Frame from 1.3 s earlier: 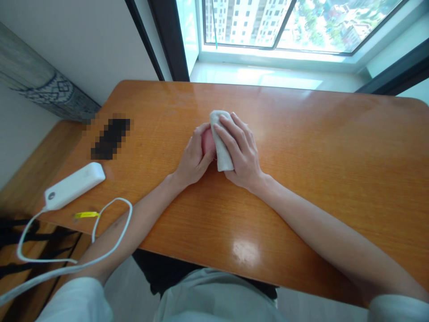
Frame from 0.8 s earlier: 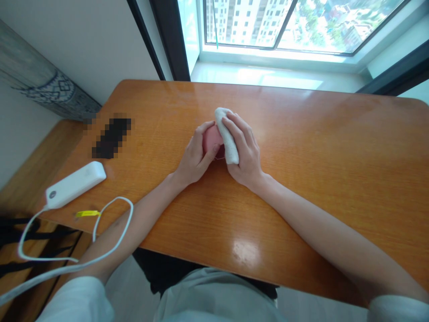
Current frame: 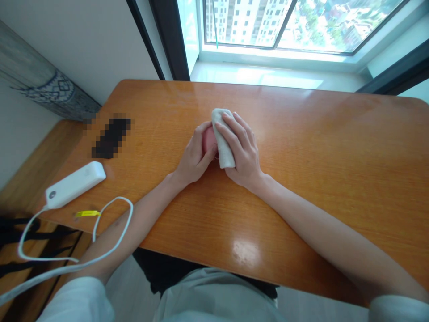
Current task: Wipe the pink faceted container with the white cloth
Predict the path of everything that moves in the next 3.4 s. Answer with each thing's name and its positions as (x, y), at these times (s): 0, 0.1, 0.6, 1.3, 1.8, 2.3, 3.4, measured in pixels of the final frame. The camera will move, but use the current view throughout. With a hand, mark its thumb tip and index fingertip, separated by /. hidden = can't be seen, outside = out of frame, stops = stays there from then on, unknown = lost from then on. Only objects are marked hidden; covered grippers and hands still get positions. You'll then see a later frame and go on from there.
white folded cloth: (223, 138) (230, 134) (231, 133) (231, 134) (231, 132) (225, 138) (236, 130)
right hand: (223, 151)/(217, 123) (228, 147)/(224, 117) (228, 147)/(224, 118) (230, 148)/(223, 119) (232, 147)/(223, 119) (228, 152)/(218, 124) (232, 143)/(228, 114)

